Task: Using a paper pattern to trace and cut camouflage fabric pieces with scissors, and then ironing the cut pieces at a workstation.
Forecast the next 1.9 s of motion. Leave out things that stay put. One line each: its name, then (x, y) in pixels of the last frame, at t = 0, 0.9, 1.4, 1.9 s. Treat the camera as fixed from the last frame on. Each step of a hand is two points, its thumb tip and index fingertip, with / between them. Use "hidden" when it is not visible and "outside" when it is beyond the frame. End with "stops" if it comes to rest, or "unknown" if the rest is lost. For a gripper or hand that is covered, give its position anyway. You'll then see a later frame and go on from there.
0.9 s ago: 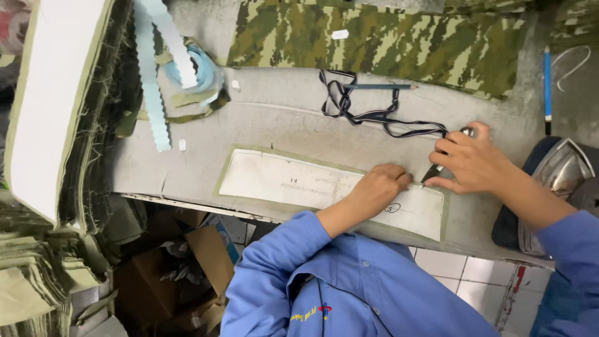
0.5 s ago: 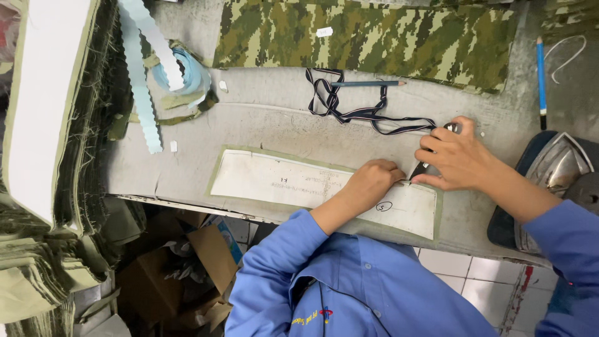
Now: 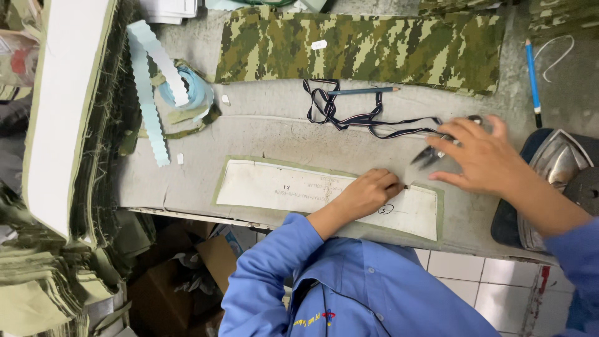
black thread snips: (444, 144) (457, 128) stops
steam iron with dark handle: (563, 185) (434, 228) (357, 191) (323, 179)
left hand: (400, 195)/(400, 190) (375, 198)/(383, 192) (279, 185)/(290, 178) (249, 172)/(251, 172)
right hand: (435, 182)/(439, 145) (437, 238)/(461, 214) (335, 213)/(346, 182) (297, 199)/(306, 169)

